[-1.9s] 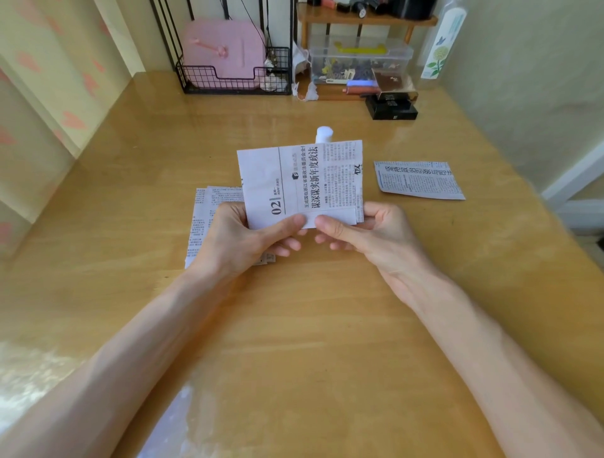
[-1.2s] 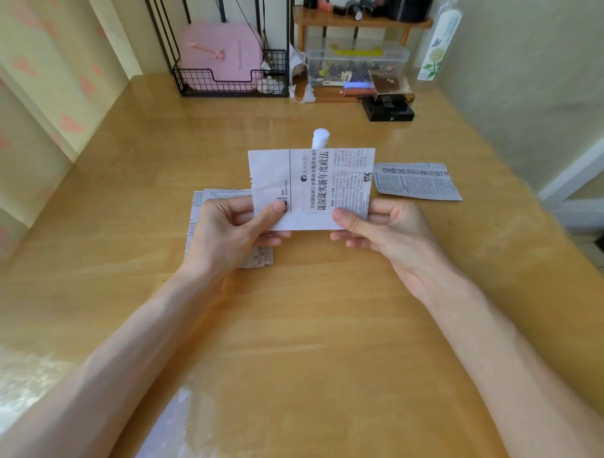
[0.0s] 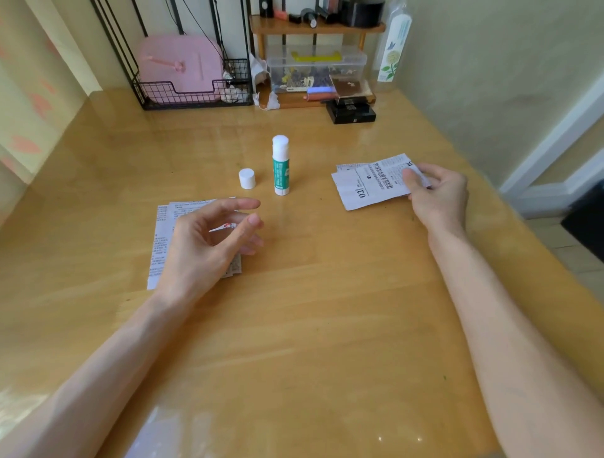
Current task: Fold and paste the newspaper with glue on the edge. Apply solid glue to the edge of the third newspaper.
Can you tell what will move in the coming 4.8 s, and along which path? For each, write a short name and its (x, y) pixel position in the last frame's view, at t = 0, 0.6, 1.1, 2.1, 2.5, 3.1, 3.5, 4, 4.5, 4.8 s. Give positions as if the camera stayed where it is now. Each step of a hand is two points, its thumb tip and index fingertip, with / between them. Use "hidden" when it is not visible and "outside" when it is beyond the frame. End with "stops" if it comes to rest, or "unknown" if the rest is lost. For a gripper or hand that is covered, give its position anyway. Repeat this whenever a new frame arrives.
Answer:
folded newspaper piece marked 02: (379, 182) (388, 168) (382, 169) (373, 180) stops
newspaper piece with QR codes: (179, 212) (179, 212) (179, 212) (179, 212) (172, 244) (178, 238) (226, 195) (307, 246) (304, 251) (298, 251)
left hand: (256, 217)/(257, 206) (251, 214)/(254, 203) (248, 210)/(253, 202) (162, 179)/(169, 171) (159, 176)/(166, 168) (166, 178)/(173, 175) (189, 184)/(188, 177) (262, 240)/(259, 212) (277, 270)/(270, 235) (276, 272)/(268, 234)
right hand: (407, 168)/(414, 162) (419, 167)/(425, 165) (417, 169)/(422, 166) (207, 281)/(213, 238) (199, 270)/(217, 265) (227, 258)/(213, 262) (288, 197)/(282, 199) (334, 211)/(336, 208) (311, 213)/(320, 188) (272, 181)/(290, 163)

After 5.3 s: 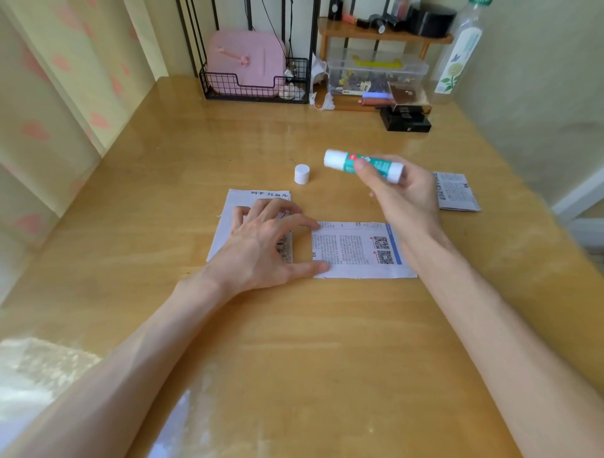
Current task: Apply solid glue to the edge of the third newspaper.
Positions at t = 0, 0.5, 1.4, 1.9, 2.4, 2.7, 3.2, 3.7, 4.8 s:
newspaper piece with QR codes: (361, 249) (352, 260) (341, 257) (336, 259) (336, 253) (336, 253) (353, 249) (353, 246) (340, 252)
green and white glue stick: (363, 166) (335, 221) (325, 227) (324, 220) (323, 209) (322, 204) (349, 181) (321, 233) (323, 205)
left hand: (329, 266)/(319, 228) (329, 269)/(318, 226) (329, 272)/(316, 221) (329, 272)/(316, 220) (329, 273)/(313, 217) (329, 272)/(310, 213) stops
right hand: (361, 160)/(363, 162) (327, 231)/(332, 224) (325, 239)/(321, 226) (316, 234)/(329, 225) (316, 220)/(326, 210) (315, 215)/(329, 205) (342, 191)/(343, 178) (316, 247)/(328, 234) (317, 217)/(328, 203)

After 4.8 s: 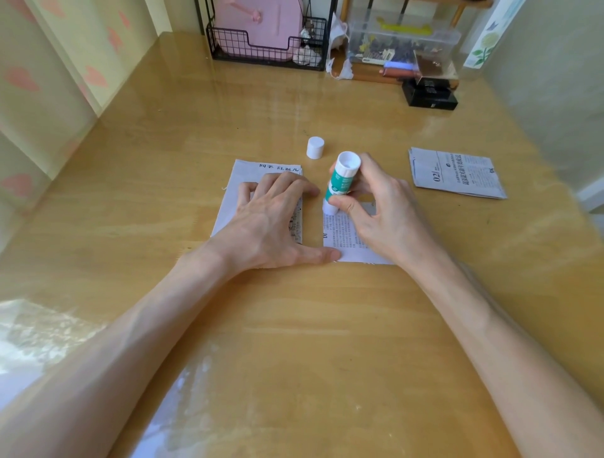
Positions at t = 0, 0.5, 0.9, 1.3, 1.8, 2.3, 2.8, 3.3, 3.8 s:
newspaper piece with QR codes: (354, 234) (362, 234) (374, 227) (356, 241) (359, 235) (372, 233) (365, 237) (362, 237) (371, 232)
green and white glue stick: (341, 181) (357, 163) (347, 209) (349, 198) (349, 180) (399, 149) (363, 191) (356, 187) (388, 160)
left hand: (342, 257)/(319, 194) (342, 257)/(319, 193) (342, 255)/(321, 194) (340, 255)/(327, 195) (341, 256)/(327, 198) (342, 257)/(328, 200) stops
right hand: (331, 195)/(344, 180) (347, 172)/(359, 158) (335, 222)/(353, 213) (338, 215)/(351, 200) (338, 194)/(354, 181) (384, 155)/(396, 140) (355, 203)/(366, 188) (347, 203)/(366, 187) (376, 172)/(383, 154)

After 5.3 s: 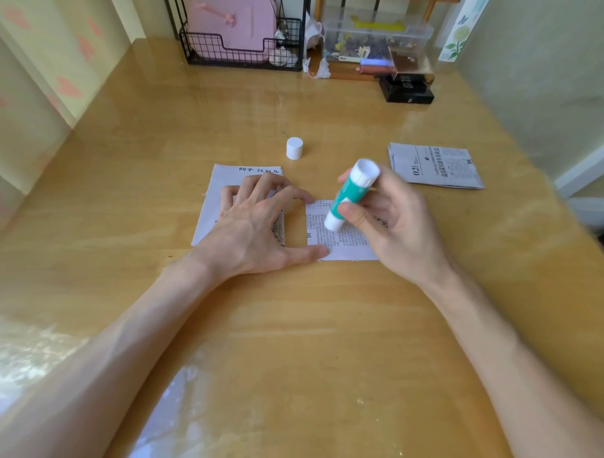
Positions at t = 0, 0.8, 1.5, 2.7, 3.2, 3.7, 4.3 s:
newspaper piece with QR codes: (349, 236) (342, 232) (339, 246) (347, 233) (349, 231) (355, 230) (360, 230)
green and white glue stick: (350, 194) (339, 186) (334, 208) (345, 181) (352, 175) (376, 177) (402, 176)
right hand: (341, 203)/(346, 187) (332, 197)/(339, 185) (324, 221)/(338, 207) (334, 187)/(342, 175) (341, 183)/(351, 172) (367, 185)/(375, 171) (394, 185)/(401, 170)

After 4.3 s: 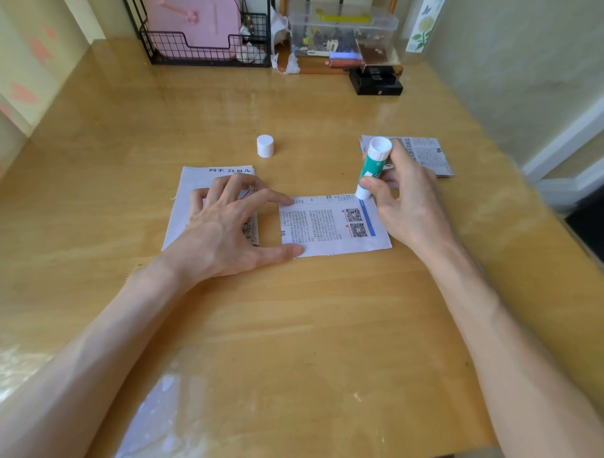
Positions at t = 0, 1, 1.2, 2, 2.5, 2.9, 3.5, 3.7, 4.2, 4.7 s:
newspaper piece with QR codes: (333, 225) (329, 226) (316, 231) (327, 226) (334, 225) (334, 224) (330, 225) stops
green and white glue stick: (372, 168) (344, 172) (308, 187) (341, 177) (372, 176) (378, 175) (359, 173) (335, 187) (336, 180) (338, 171)
right hand: (365, 178)/(370, 162) (337, 180)/(343, 161) (298, 194)/(309, 181) (336, 185)/(340, 172) (368, 186)/(371, 171) (376, 186)/(378, 174) (356, 178)/(363, 156) (330, 195)/(332, 177) (331, 186)/(333, 164) (330, 177)/(338, 153)

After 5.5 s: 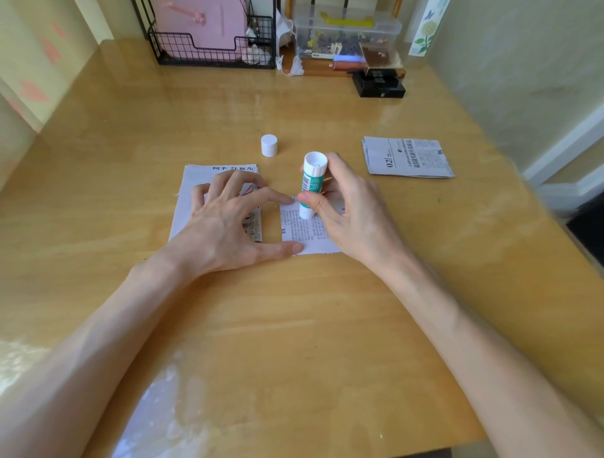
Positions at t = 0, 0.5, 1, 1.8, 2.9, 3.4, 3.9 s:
newspaper piece with QR codes: (316, 230) (329, 226) (331, 224) (333, 223) (325, 228) (331, 225) (333, 224)
green and white glue stick: (311, 184) (336, 185) (356, 183) (381, 182) (328, 187) (360, 183) (380, 181)
right hand: (299, 191)/(318, 185) (326, 191)/(338, 182) (346, 190)/(354, 179) (371, 190)/(381, 180) (322, 195)/(335, 184) (355, 194)/(366, 182) (371, 190)/(383, 177)

